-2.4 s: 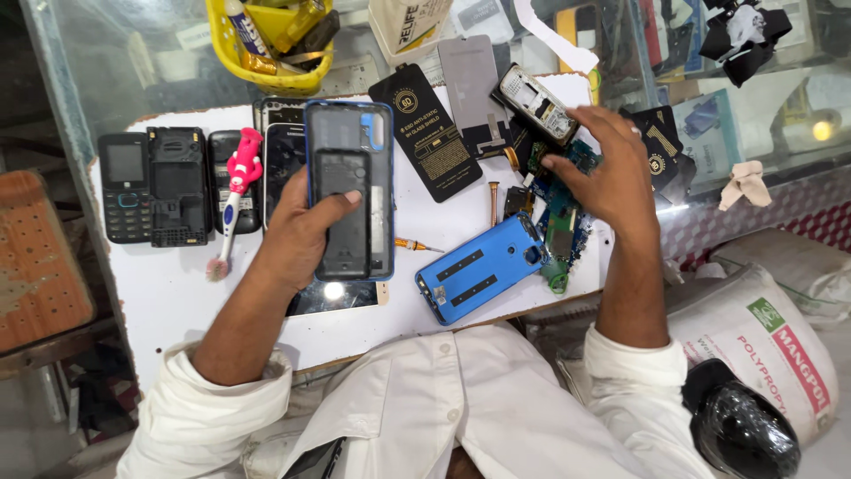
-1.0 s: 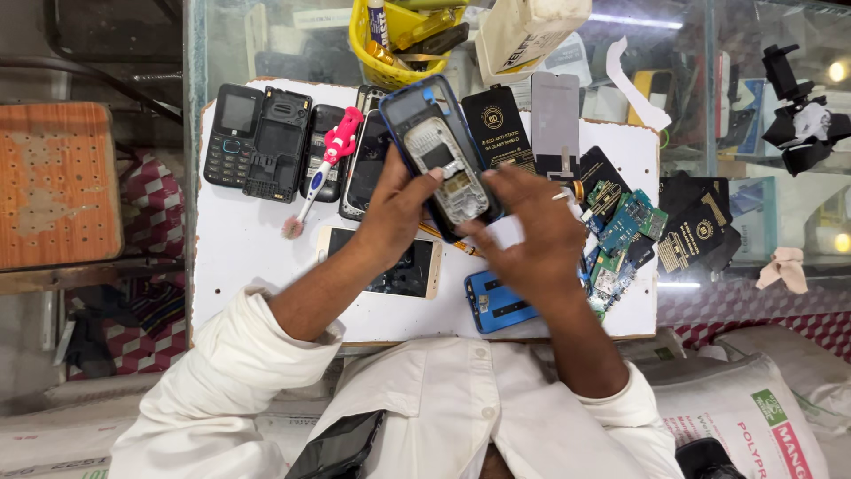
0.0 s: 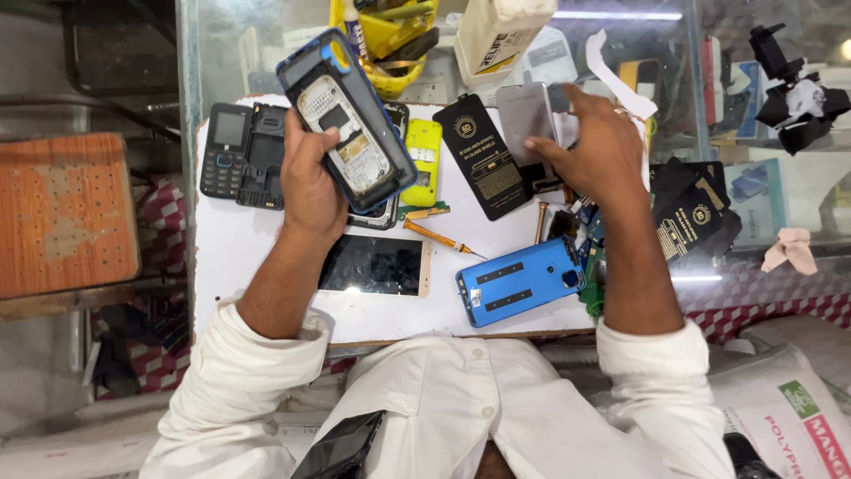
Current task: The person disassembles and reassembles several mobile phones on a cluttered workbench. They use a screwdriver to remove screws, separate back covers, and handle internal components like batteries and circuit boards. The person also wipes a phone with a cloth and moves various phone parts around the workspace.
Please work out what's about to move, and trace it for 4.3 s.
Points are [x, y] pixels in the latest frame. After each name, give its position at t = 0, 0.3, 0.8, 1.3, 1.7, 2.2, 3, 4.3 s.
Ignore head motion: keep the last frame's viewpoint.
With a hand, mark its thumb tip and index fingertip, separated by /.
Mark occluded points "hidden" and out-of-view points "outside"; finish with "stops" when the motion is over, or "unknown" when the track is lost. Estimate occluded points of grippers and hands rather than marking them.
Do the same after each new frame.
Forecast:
stack of dark blue phone frames: [347, 122] [357, 126] [364, 133] [374, 139] [377, 136] [309, 110] [326, 115] [419, 145]
white keypad phone body: [344, 134] [353, 140] [361, 148] [373, 155] [376, 152] [305, 121] [322, 121] [418, 164]
silver-backed phone display panel: [529, 133] [529, 131] [708, 145] [683, 150] [599, 170] [603, 160] stops
black screen protector with gold print: [483, 156] [483, 156] [483, 156] [483, 156] [483, 156] [476, 149] [483, 137] [508, 152]
left hand: [332, 134]/[327, 88] [344, 140]/[337, 90] [351, 149]/[349, 98] [364, 152]/[361, 106] [371, 153]/[361, 102] [296, 123]/[276, 62] [313, 125]/[282, 58] [417, 170]/[384, 87]
right hand: [522, 142]/[568, 77] [502, 121]/[544, 86] [751, 76]/[716, 34] [717, 74]/[661, 48] [616, 128]/[604, 108] [481, 189]/[479, 136] [452, 190]/[441, 166] [515, 191]/[530, 145]

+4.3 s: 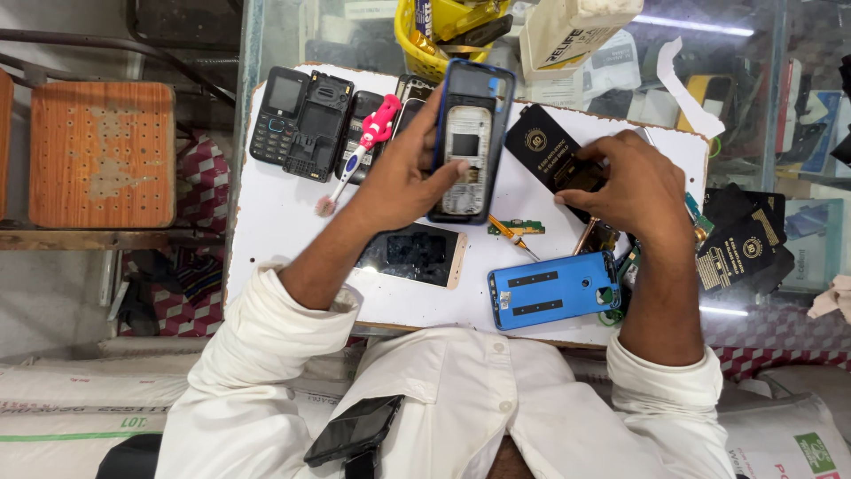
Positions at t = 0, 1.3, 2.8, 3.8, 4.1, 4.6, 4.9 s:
stack of dark blue phone frames: [469, 141] [528, 149] [519, 154] stops
white keypad phone body: [465, 160] [533, 155] [524, 143] stops
black screen protector with gold print: [558, 160] [567, 180] stops
left hand: [464, 166]/[444, 76] [512, 189]/[517, 120] [501, 220]/[523, 170] [497, 222]/[517, 180] stops
right hand: [559, 201]/[583, 155] [549, 161]/[556, 125] [555, 185]/[569, 128] [552, 177]/[566, 122] [563, 168]/[574, 113] outside outside

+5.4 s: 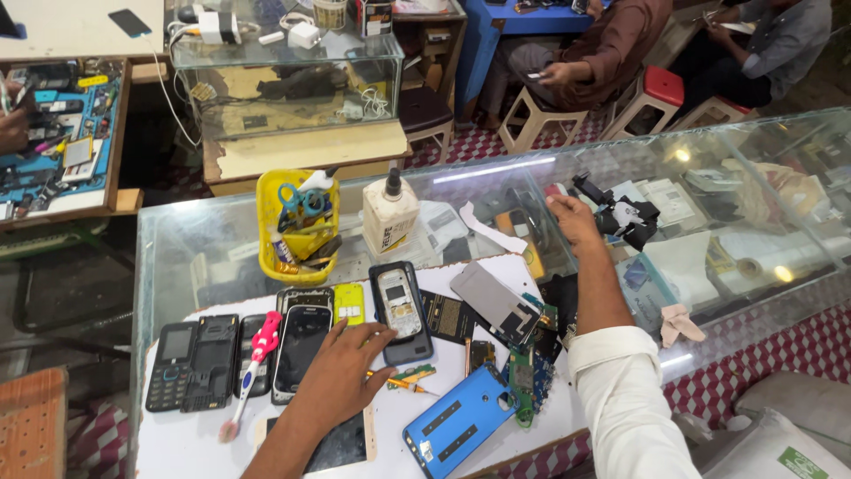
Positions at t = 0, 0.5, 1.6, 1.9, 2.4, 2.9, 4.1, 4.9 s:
black Samsung smartphone: [540, 76] [540, 76] [631, 102] [623, 101] [583, 160] [471, 362] [352, 328] [367, 337]
left hand: [391, 375]/[393, 334] [387, 356]/[383, 321] [319, 406]/[289, 383] [326, 399]/[297, 374] [365, 416]/[336, 383] [404, 374]/[431, 354] [382, 348]/[341, 304] [375, 371]/[354, 297]
right hand: [531, 175]/[532, 177] [588, 111]/[597, 116] [616, 82]/[658, 72] [594, 99]/[663, 81] [587, 191]/[583, 153] [502, 320]/[484, 292] [412, 369]/[386, 313] [407, 346]/[387, 317]

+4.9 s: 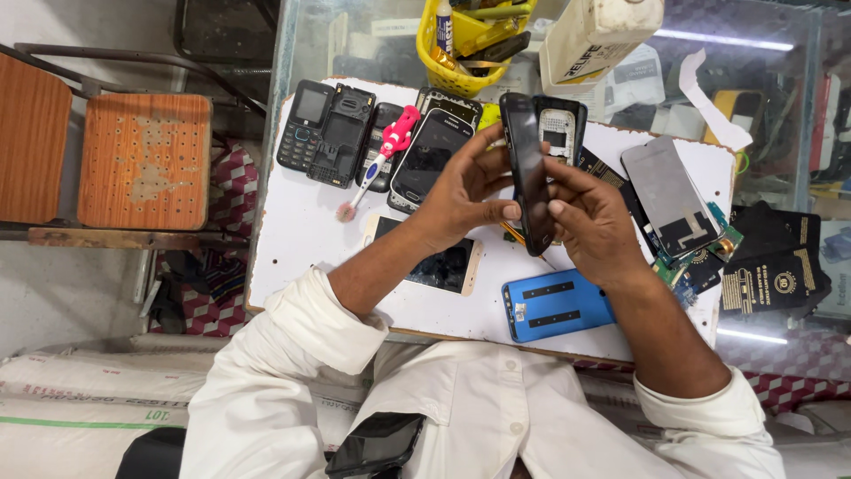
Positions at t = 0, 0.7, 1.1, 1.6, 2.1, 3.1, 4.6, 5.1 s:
black Samsung smartphone: [527, 173] [528, 162] [504, 162] [500, 157] [500, 157] [495, 167] [525, 201] [533, 203]
left hand: [516, 214]/[519, 119] [517, 206]/[523, 127] [517, 197]/[485, 111] [528, 188]/[469, 111] [536, 193]/[471, 105] [537, 203]/[485, 138] [551, 239]/[516, 166] [550, 252]/[509, 180]
right hand: [551, 202]/[539, 161] [568, 196]/[544, 162] [549, 211]/[552, 181] [543, 229]/[542, 182] [549, 217]/[549, 163] [538, 223]/[536, 169] [560, 211]/[568, 148] [576, 199]/[577, 162]

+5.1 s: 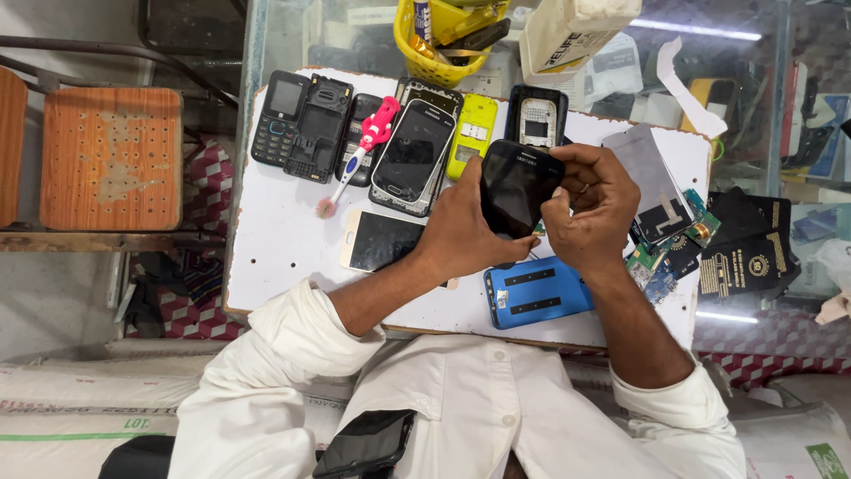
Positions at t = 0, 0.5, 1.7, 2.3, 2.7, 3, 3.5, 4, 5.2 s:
black Samsung smartphone: [516, 193] [511, 197] [459, 153] [506, 148] [535, 134] [529, 139] [533, 162] [529, 170] [516, 179]
left hand: [533, 241]/[492, 170] [537, 238]/[497, 162] [511, 177]/[470, 141] [501, 191]/[488, 119] [490, 166]/[511, 141] [489, 175]/[510, 149] [493, 201]/[506, 181] [495, 209]/[516, 174] [482, 187]/[497, 143]
right hand: [558, 188]/[559, 151] [560, 168]/[559, 145] [523, 210]/[512, 169] [530, 180]/[523, 154] [554, 170]/[549, 152] [550, 172]/[545, 153] [564, 165]/[543, 174] [568, 165]/[547, 193] [552, 170]/[541, 203]

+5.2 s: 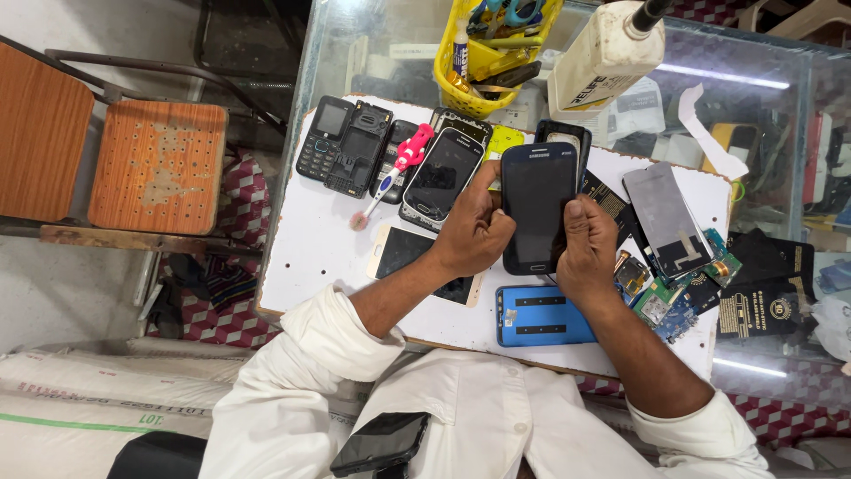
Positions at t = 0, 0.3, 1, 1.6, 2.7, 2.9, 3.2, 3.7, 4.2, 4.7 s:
black Samsung smartphone: [539, 209] [570, 176] [497, 166] [494, 169] [357, 249] [367, 279] [389, 305] [348, 278] [282, 242] [410, 292]
blue phone back cover: [552, 315] [552, 315] [552, 315] [552, 315] [574, 323] [624, 237] [624, 218] [612, 227] stops
gold smartphone: [424, 265] [424, 265] [424, 265] [424, 265] [424, 265] [424, 265] [424, 265] [435, 269] [458, 301] [463, 155]
left hand: [505, 214]/[522, 174] [533, 214]/[522, 148] [449, 147]/[533, 149] [447, 148]/[535, 152] [313, 258]/[388, 214] [322, 292]/[395, 239] [347, 320]/[410, 260] [290, 293]/[366, 232] [297, 267]/[315, 205] [408, 291]/[445, 252]
right hand: [574, 203]/[561, 233] [581, 193]/[580, 187] [516, 234]/[546, 201] [518, 235]/[546, 200] [595, 358]/[594, 299] [623, 276]/[659, 235] [623, 263]/[658, 220] [461, 326]/[452, 284] [494, 344]/[490, 290] [497, 202]/[510, 169]

